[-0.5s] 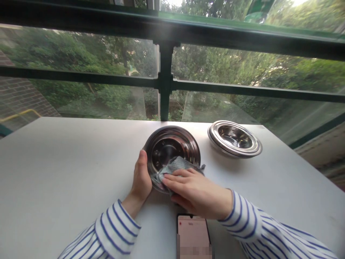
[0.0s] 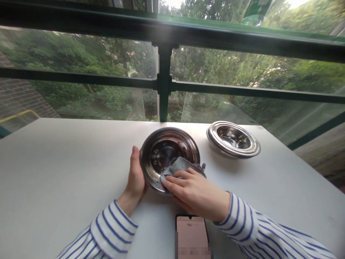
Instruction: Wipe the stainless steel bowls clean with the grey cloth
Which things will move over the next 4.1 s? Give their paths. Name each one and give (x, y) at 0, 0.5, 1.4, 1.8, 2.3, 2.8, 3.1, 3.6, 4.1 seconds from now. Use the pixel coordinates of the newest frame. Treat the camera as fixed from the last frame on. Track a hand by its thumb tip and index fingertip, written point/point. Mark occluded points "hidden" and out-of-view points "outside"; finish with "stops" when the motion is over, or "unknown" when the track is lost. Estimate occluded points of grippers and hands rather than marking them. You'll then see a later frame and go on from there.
grey cloth: (180, 168) (175, 170) (177, 169) (175, 168) (182, 166) (187, 161) (172, 171) (174, 169) (180, 168)
left hand: (138, 145)/(158, 139) (145, 153)/(158, 146) (139, 149)/(158, 143) (139, 149)/(158, 143) (139, 149)/(158, 142) (141, 149)/(159, 143) (138, 151)/(157, 144) (139, 150)/(158, 144) (139, 148)/(161, 143)
right hand: (175, 196)/(165, 185) (166, 201)/(161, 180) (171, 196)/(163, 185) (171, 194)/(160, 185) (179, 191)/(168, 185) (183, 186)/(176, 185) (173, 197)/(156, 182) (175, 197)/(161, 184) (177, 198)/(165, 187)

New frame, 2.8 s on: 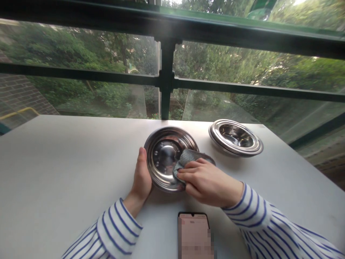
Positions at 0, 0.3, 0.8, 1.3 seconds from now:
grey cloth: (188, 160) (173, 169) (175, 167) (181, 167)
right hand: (184, 184)/(177, 183) (174, 196)/(157, 181) (176, 196)/(162, 182) (178, 196)/(166, 185)

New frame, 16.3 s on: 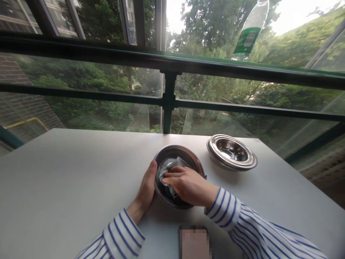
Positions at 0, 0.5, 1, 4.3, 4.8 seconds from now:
grey cloth: (172, 171) (181, 171) (177, 172) (176, 166) (179, 166)
left hand: (154, 163)/(163, 156) (155, 160)/(167, 156) (155, 160)/(174, 158) unknown
right hand: (171, 181)/(161, 180) (178, 187)/(167, 189) (177, 191)/(171, 198) (173, 173)/(166, 165) (175, 171)/(168, 163)

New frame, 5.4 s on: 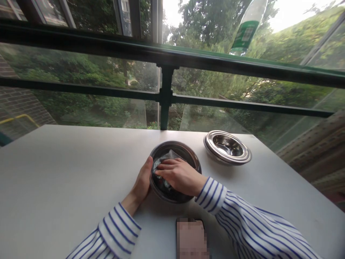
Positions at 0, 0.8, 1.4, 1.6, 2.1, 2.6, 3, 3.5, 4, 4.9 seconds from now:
stainless steel bowl: (175, 171) (177, 173) (176, 174) (175, 174) (179, 183) (180, 189) (179, 189) (179, 190) (180, 188) (181, 187)
grey cloth: (165, 164) (169, 174) (159, 178) (167, 158) (178, 174) (169, 178) (171, 174) (169, 176) (163, 183) (187, 180)
left hand: (152, 156)/(164, 152) (152, 157)/(166, 154) (151, 158)/(164, 155) (152, 158)/(164, 153) (156, 161)/(164, 164) (159, 163)/(164, 166) stops
right hand: (164, 179)/(155, 177) (167, 186)/(162, 183) (166, 183)/(159, 178) (169, 166)/(165, 159) (181, 174)/(177, 173) (171, 180)/(168, 179) (173, 176)/(172, 176) (170, 177)/(172, 179) (166, 186)/(168, 187) (186, 177)/(188, 179)

